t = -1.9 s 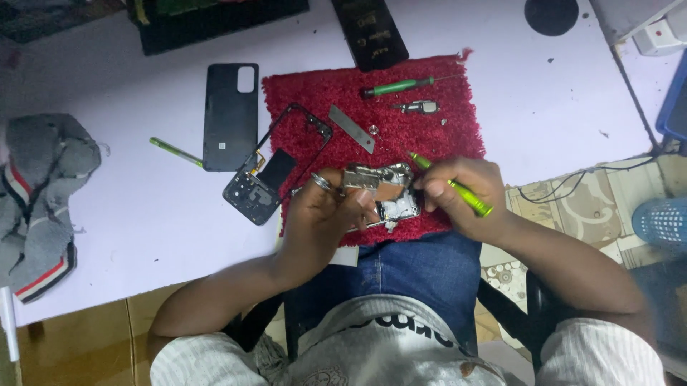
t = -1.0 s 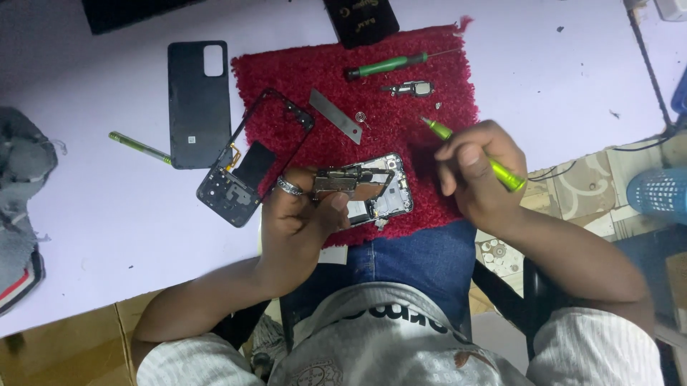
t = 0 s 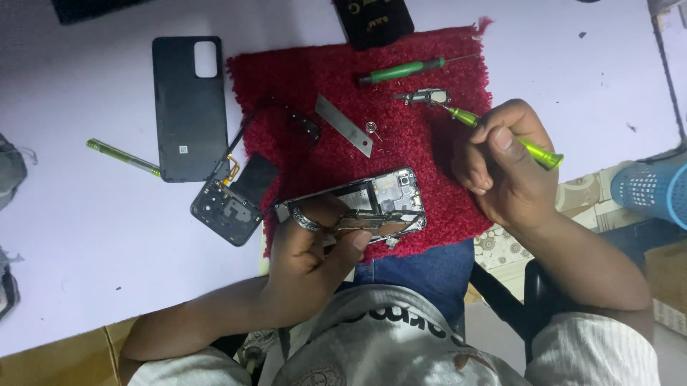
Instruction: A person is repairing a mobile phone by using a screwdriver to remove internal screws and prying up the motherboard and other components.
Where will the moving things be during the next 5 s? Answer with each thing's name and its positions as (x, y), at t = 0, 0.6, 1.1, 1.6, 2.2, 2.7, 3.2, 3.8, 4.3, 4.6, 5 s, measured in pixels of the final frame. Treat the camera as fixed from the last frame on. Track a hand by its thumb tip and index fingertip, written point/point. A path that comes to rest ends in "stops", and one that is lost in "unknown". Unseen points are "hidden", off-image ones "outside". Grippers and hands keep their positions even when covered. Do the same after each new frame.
lime green metal screwdriver: (502, 136) (496, 148) (488, 158) (491, 158) (491, 158) (489, 159) (486, 171) (488, 181) (485, 179) (489, 181) (504, 190)
left hand: (364, 240)/(356, 227) (368, 237)/(387, 230) (361, 232)/(366, 230) (360, 232)/(366, 220) (357, 229)/(361, 224) (360, 229)/(365, 227) (360, 228)/(362, 221) (356, 232)/(348, 227) (358, 230)/(353, 228) (357, 231)/(352, 227) (366, 239)/(358, 241)
right hand: (495, 134)/(480, 142) (494, 148)/(456, 153) (472, 157)/(451, 157) (474, 158)/(452, 158) (473, 159)/(451, 159) (470, 160)/(449, 160) (468, 162)/(447, 171) (471, 172)/(452, 177) (465, 171)/(447, 176) (469, 173)/(450, 177) (489, 192)/(463, 174)

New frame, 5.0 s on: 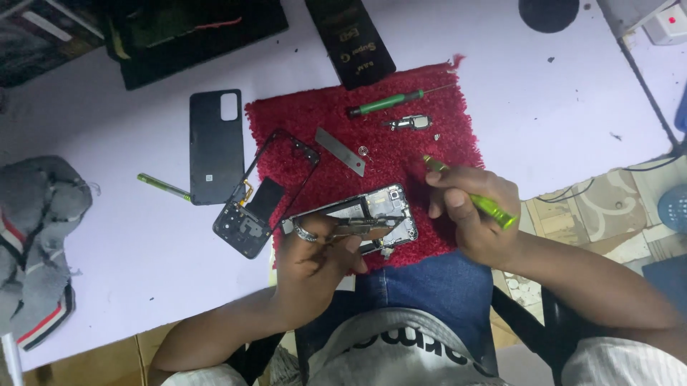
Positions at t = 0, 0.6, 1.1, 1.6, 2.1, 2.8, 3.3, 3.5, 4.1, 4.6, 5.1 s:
lime green metal screwdriver: (468, 192) (446, 234) (452, 177) (451, 184) (484, 144) (451, 143) (469, 128) (468, 129) (461, 133) (455, 137) (431, 157)
phone motherboard with copper patch: (367, 227) (413, 267) (405, 213) (406, 217) (426, 182) (408, 194) (426, 178) (426, 182) (421, 188) (414, 190) (389, 211)
left hand: (353, 242)/(347, 244) (408, 284)/(402, 283) (401, 241)/(388, 227) (393, 239)/(384, 203) (381, 240)/(386, 211) (364, 239)/(369, 213) (360, 192)/(370, 186) (358, 196)/(370, 193) (360, 191)/(374, 204) (365, 193)/(382, 186) (346, 187)/(375, 178)
right hand: (454, 194)/(434, 181) (413, 268)/(411, 237) (426, 196)/(420, 182) (431, 194)/(419, 186) (446, 157)/(454, 127) (417, 163)/(420, 144) (436, 144)/(441, 121) (436, 146)/(440, 124) (429, 151)/(431, 130) (425, 155)/(425, 139) (408, 185)/(402, 166)

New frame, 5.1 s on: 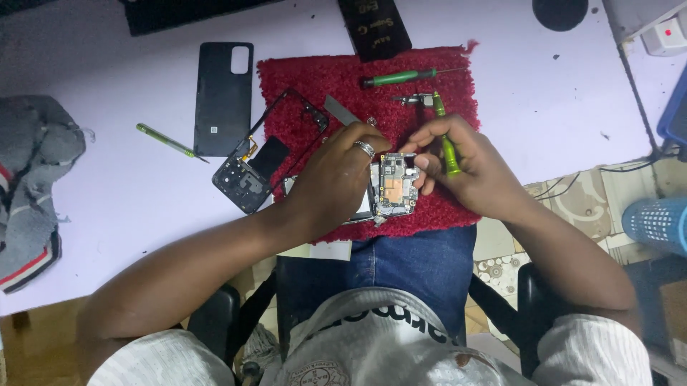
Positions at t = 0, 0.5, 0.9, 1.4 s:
lime green metal screwdriver: (444, 134) (431, 144) (429, 145) (433, 141)
right hand: (420, 160)/(416, 141) (411, 163)/(402, 147) (407, 166)/(402, 146) (411, 212)/(401, 143)

